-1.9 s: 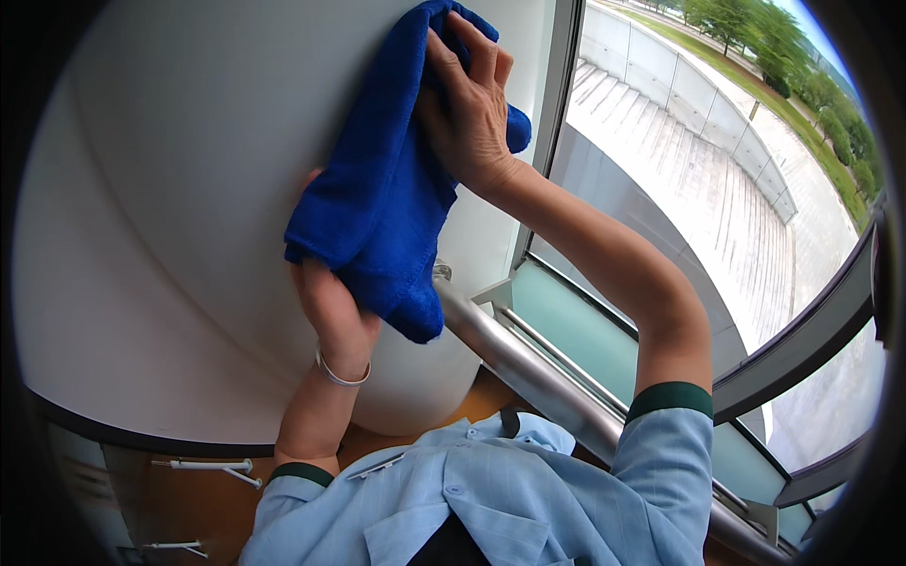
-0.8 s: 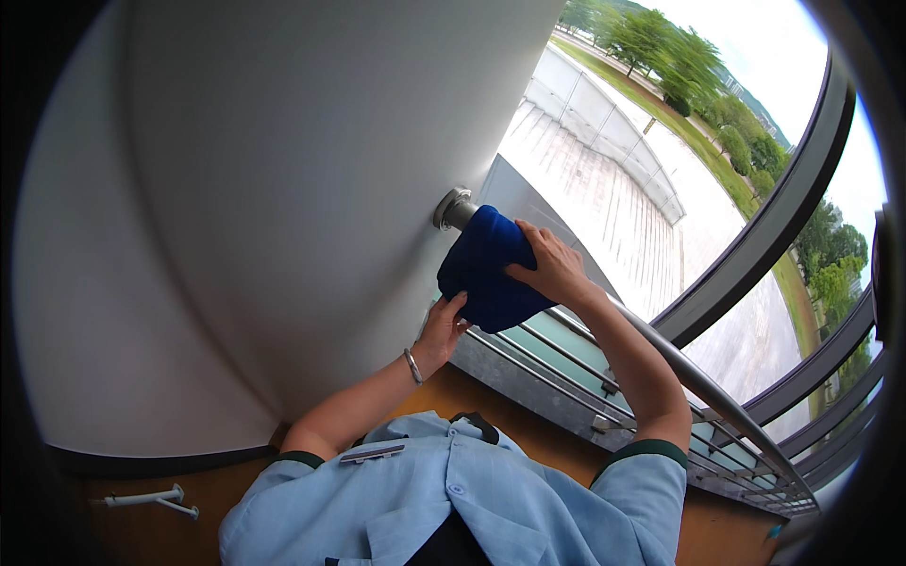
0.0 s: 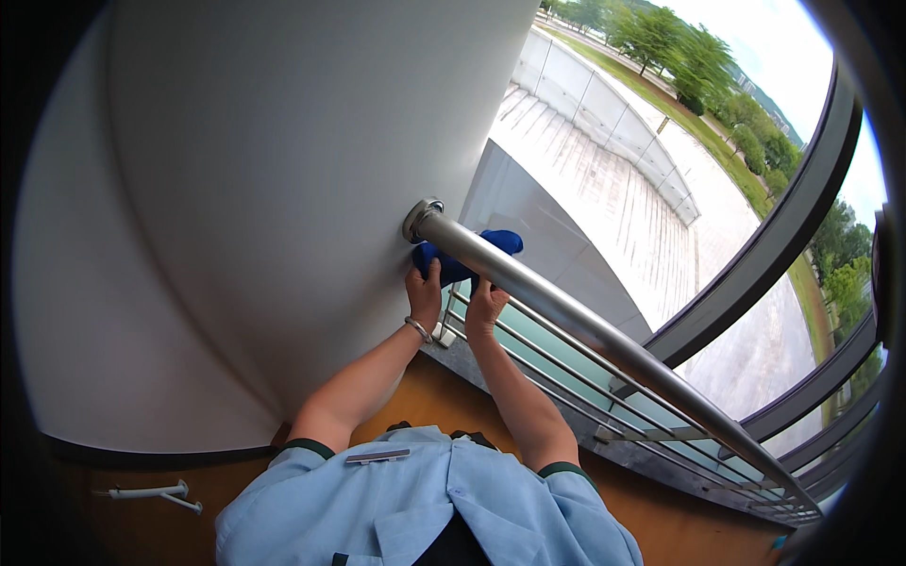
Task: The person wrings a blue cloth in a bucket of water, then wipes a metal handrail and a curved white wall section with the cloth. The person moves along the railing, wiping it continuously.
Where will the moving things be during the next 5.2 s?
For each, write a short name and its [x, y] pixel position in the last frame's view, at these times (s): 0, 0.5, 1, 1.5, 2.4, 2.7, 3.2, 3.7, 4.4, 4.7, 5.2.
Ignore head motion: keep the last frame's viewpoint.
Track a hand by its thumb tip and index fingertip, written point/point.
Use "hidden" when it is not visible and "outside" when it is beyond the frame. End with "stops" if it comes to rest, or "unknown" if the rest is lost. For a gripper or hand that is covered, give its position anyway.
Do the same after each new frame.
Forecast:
blue cloth: [456, 265] [473, 281] [465, 315] [461, 278] [456, 301] [451, 316] [498, 342] [456, 312] [529, 370] [587, 402] [640, 431]
left hand: [440, 258]/[443, 259] [460, 256]/[458, 253] [449, 310]/[446, 311] [456, 275]/[456, 277] [450, 301]/[451, 310] [445, 305]/[443, 317] [465, 335]/[453, 313] [445, 318]/[447, 326] [517, 360]/[516, 361] [577, 389]/[572, 391] [633, 423]/[628, 426]
right hand: [485, 269]/[488, 262] [475, 250]/[480, 242] [474, 309]/[470, 309] [470, 293]/[468, 291] [458, 313]/[456, 308] [458, 320]/[455, 315] [521, 345]/[527, 330] [464, 286]/[471, 275] [553, 344]/[559, 336] [619, 383]/[623, 373] [667, 421]/[674, 407]

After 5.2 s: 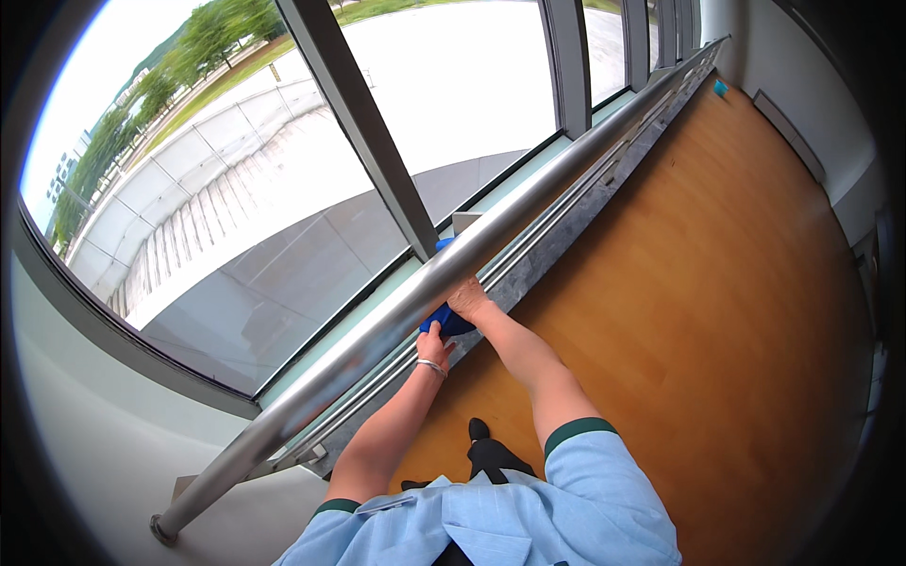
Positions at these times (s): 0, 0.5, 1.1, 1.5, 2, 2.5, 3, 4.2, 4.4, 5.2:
blue cloth: [444, 317] [386, 360] [436, 346] [401, 301] [333, 394] [201, 489] [177, 515] [204, 508] [180, 495] [283, 424]
left hand: [434, 319]/[440, 323] [375, 362]/[388, 375] [409, 383]/[411, 387] [365, 376]/[368, 359] [320, 436]/[312, 414] [174, 480]/[176, 467] [122, 508]/[125, 492] [206, 492]/[167, 472] [195, 504]/[162, 480] [279, 437]/[247, 389]
right hand: [441, 283]/[429, 266] [401, 323]/[400, 317] [448, 343]/[447, 325] [400, 304]/[407, 257] [331, 373]/[322, 320] [191, 493]/[193, 456] [235, 482]/[231, 472] [209, 490]/[164, 465] [206, 494]/[161, 464] [300, 404]/[258, 381]

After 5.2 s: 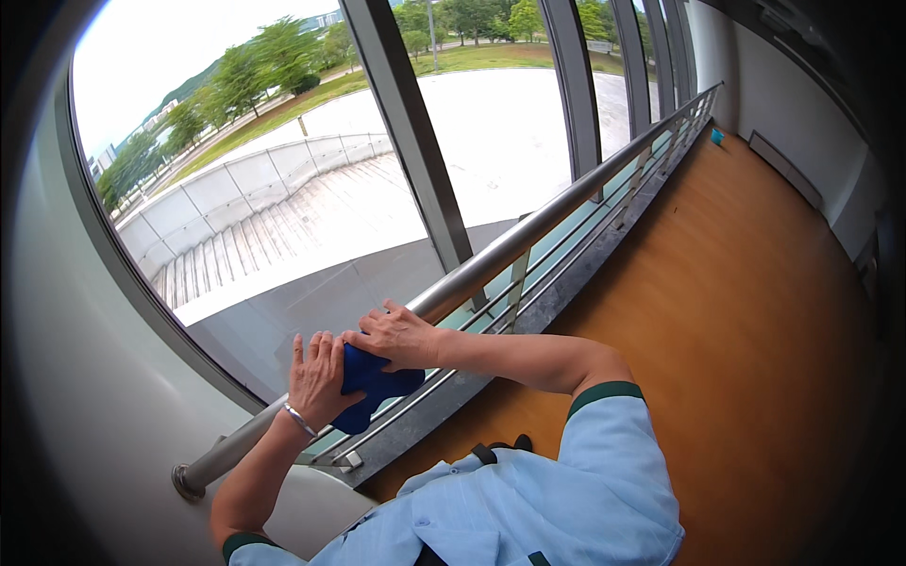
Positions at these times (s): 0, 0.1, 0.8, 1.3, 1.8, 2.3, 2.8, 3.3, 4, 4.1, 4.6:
blue cloth: [368, 379] [408, 352] [520, 254] [544, 232] [565, 215] [567, 208] [566, 215] [581, 205] [588, 202] stops
left hand: [359, 395]/[343, 339] [398, 365]/[387, 310] [498, 264]/[504, 213] [529, 239]/[533, 204] [556, 214]/[556, 185] [577, 209]/[564, 186] [584, 208]/[572, 187] [600, 198]/[587, 178] [601, 201]/[587, 177] [602, 201]/[587, 176] [605, 210]/[599, 171]
right hand: [384, 364]/[352, 335] [424, 332]/[397, 304] [507, 261]/[532, 239] [542, 238]/[555, 217] [562, 212]/[577, 194] [573, 188]/[590, 179] [577, 186]/[596, 174] [593, 175]/[609, 164] [593, 175]/[613, 169] [594, 173]/[618, 170] [609, 193]/[600, 197]

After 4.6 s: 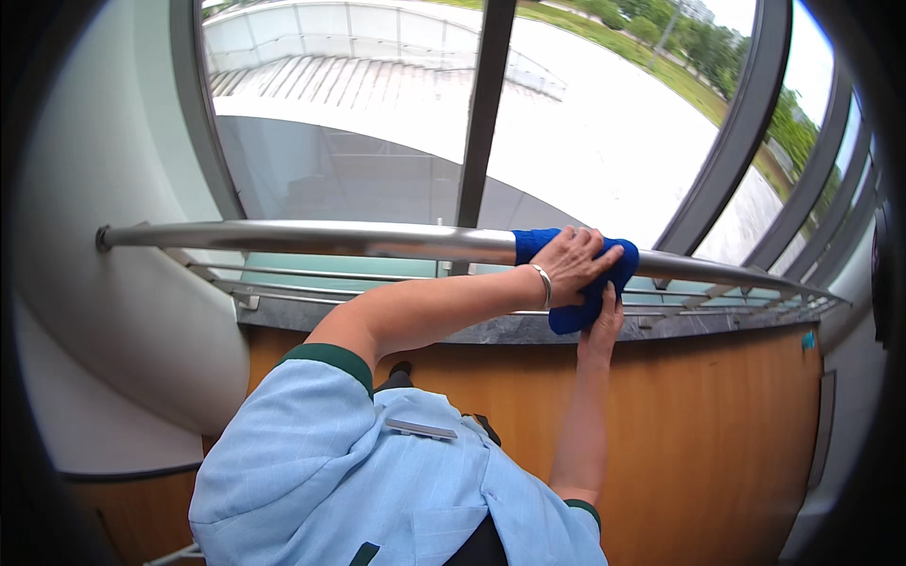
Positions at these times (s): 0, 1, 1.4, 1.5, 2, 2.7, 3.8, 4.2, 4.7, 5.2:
blue cloth: [580, 276] [286, 281] [291, 246] [268, 229] [241, 268] [227, 281] [265, 282] [333, 280] [389, 289] [404, 281]
left hand: [578, 298]/[614, 250] [264, 266]/[278, 262] [275, 222]/[277, 212] [270, 218]/[273, 207] [221, 248]/[221, 242] [221, 261]/[221, 246] [270, 264]/[275, 255] [339, 264]/[345, 245] [389, 271]/[395, 253] [396, 269]/[403, 249]
right hand: [608, 285]/[605, 280] [305, 258]/[317, 254] [297, 219]/[299, 215] [289, 217]/[293, 211] [257, 254]/[266, 257] [223, 259]/[227, 245] [276, 254]/[283, 245] [344, 256]/[346, 241] [408, 259]/[415, 245] [422, 271]/[445, 270]

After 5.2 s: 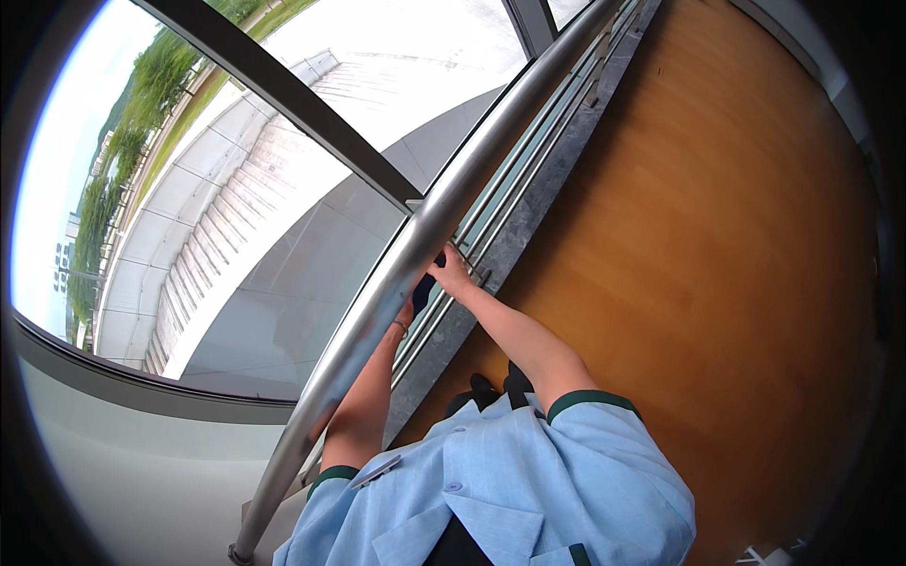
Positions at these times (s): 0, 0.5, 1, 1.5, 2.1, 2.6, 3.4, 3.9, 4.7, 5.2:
blue cloth: [425, 287] [411, 339] [423, 375] [418, 335] [423, 309] [445, 306] [367, 403] [333, 446] [317, 443] [349, 460]
left hand: [410, 289]/[394, 271] [394, 331]/[377, 309] [392, 363]/[408, 352] [382, 329]/[390, 317] [426, 313]/[408, 300] [439, 284]/[425, 273] [359, 383]/[351, 378] [310, 443]/[307, 439] [318, 456]/[317, 464] [343, 458]/[350, 452]
right hand: [426, 264]/[437, 243] [396, 313]/[397, 305] [422, 374]/[413, 379] [415, 322]/[413, 316] [443, 299]/[447, 297] [447, 279]/[437, 267] [376, 387]/[367, 369] [343, 444]/[325, 429] [337, 439]/[338, 428] [365, 481]/[368, 480]

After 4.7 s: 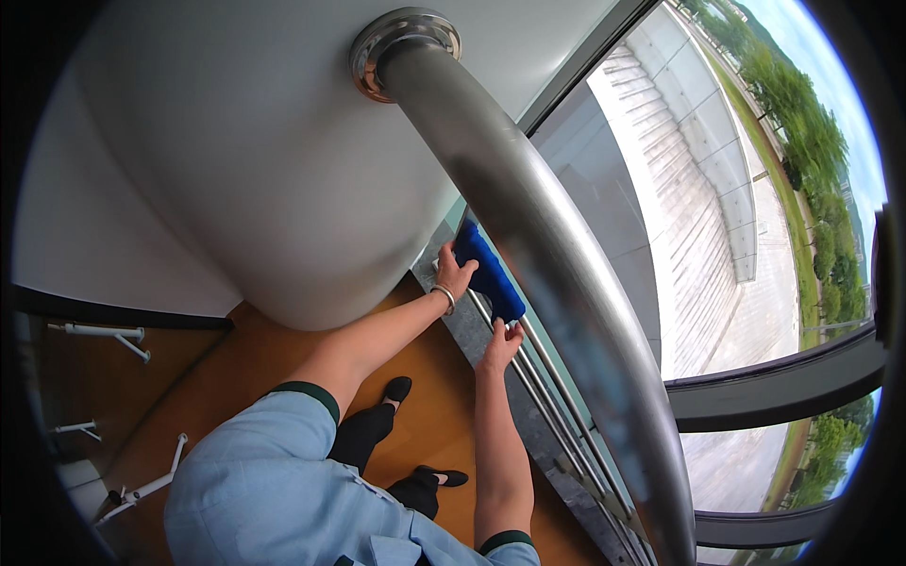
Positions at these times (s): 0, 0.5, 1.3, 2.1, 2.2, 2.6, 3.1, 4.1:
blue cloth: [490, 273] [464, 325] [447, 338] [474, 310] [475, 314] [472, 307] [465, 297] [524, 383]
left hand: [469, 262]/[451, 242] [460, 302]/[458, 305] [431, 331]/[444, 311] [461, 295]/[463, 275] [463, 303]/[473, 285] [455, 310]/[479, 293] [455, 295]/[477, 278] [514, 366]/[520, 363]
right hand: [496, 318]/[504, 316] [443, 359]/[438, 355] [461, 359]/[461, 351] [492, 331]/[506, 325] [481, 336]/[500, 324] [466, 337]/[491, 314] [458, 326]/[476, 291] [527, 407]/[525, 401]

